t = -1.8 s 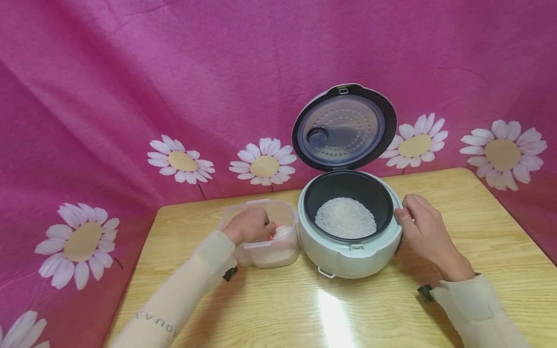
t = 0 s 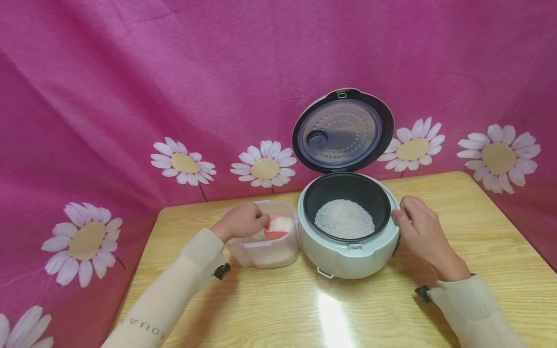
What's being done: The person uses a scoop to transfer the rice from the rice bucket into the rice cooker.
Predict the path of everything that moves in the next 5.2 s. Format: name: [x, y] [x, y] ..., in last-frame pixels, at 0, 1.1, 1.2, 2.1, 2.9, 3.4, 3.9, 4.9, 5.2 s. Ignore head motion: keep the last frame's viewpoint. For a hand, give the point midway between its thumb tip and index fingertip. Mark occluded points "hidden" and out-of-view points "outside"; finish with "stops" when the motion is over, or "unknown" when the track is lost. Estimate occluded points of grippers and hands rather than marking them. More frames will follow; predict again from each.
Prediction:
small pink plastic scoop: [278, 227] [271, 213] [270, 213] [269, 201] [296, 195] [304, 199] [302, 198] [307, 195] [299, 195]
left hand: [266, 221] [255, 213] [254, 213] [253, 203] [276, 193] [286, 195] [286, 191] [294, 187] [285, 187]

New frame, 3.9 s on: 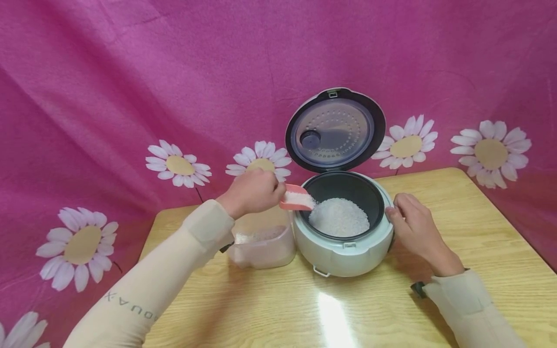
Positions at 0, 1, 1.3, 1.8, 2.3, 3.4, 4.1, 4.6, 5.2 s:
small pink plastic scoop: [297, 197] [302, 195] [293, 194] [264, 198] [246, 220] [252, 233] [250, 236] [251, 241] [261, 237]
left hand: [280, 191] [288, 186] [280, 187] [249, 192] [237, 214] [249, 226] [247, 228] [252, 233] [259, 231]

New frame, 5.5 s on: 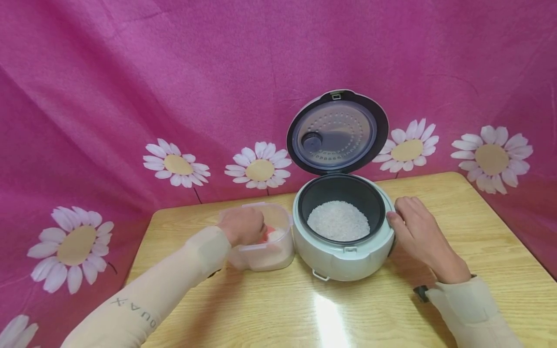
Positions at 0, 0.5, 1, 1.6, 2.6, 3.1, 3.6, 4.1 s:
small pink plastic scoop: [267, 236] [273, 235] [274, 234] [273, 228] [261, 220] [257, 212] [276, 203] [299, 198]
left hand: [263, 229] [266, 229] [267, 229] [261, 223] [246, 218] [241, 212] [258, 202] [279, 195]

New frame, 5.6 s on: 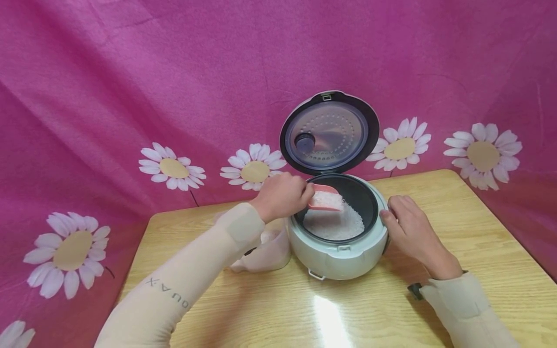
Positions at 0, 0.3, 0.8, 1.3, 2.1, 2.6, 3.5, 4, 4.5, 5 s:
small pink plastic scoop: [325, 198] [324, 198] [324, 194] [320, 193] [293, 190] [273, 194] [252, 221] [247, 231] stops
left hand: [307, 192] [307, 192] [309, 186] [306, 185] [277, 184] [255, 193] [236, 219] [234, 228] stops

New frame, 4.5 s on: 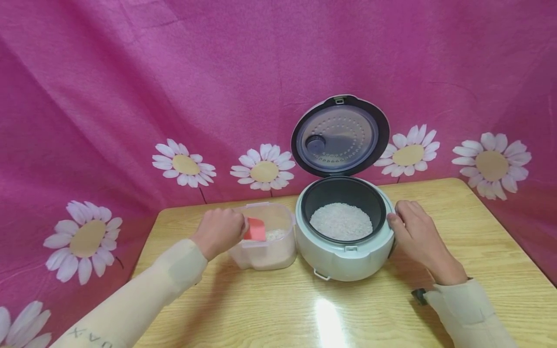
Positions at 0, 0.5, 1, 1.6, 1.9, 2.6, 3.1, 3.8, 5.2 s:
small pink plastic scoop: [253, 229] [251, 231] [253, 234] [254, 237] [255, 240] [256, 247] [266, 240] [275, 240] [276, 246]
left hand: [244, 225] [246, 224] [253, 226] [254, 228] [254, 232] [259, 237] [265, 233] [272, 230] [273, 232]

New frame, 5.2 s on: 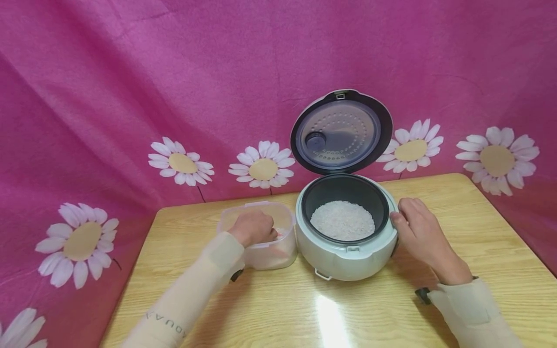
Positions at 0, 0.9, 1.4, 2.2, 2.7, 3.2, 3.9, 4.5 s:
small pink plastic scoop: [276, 246] [276, 246] [276, 246] [276, 246] [277, 242] [277, 234] [275, 228] [273, 222]
left hand: [273, 232] [273, 232] [273, 233] [272, 233] [272, 231] [269, 228] [262, 221] [258, 220]

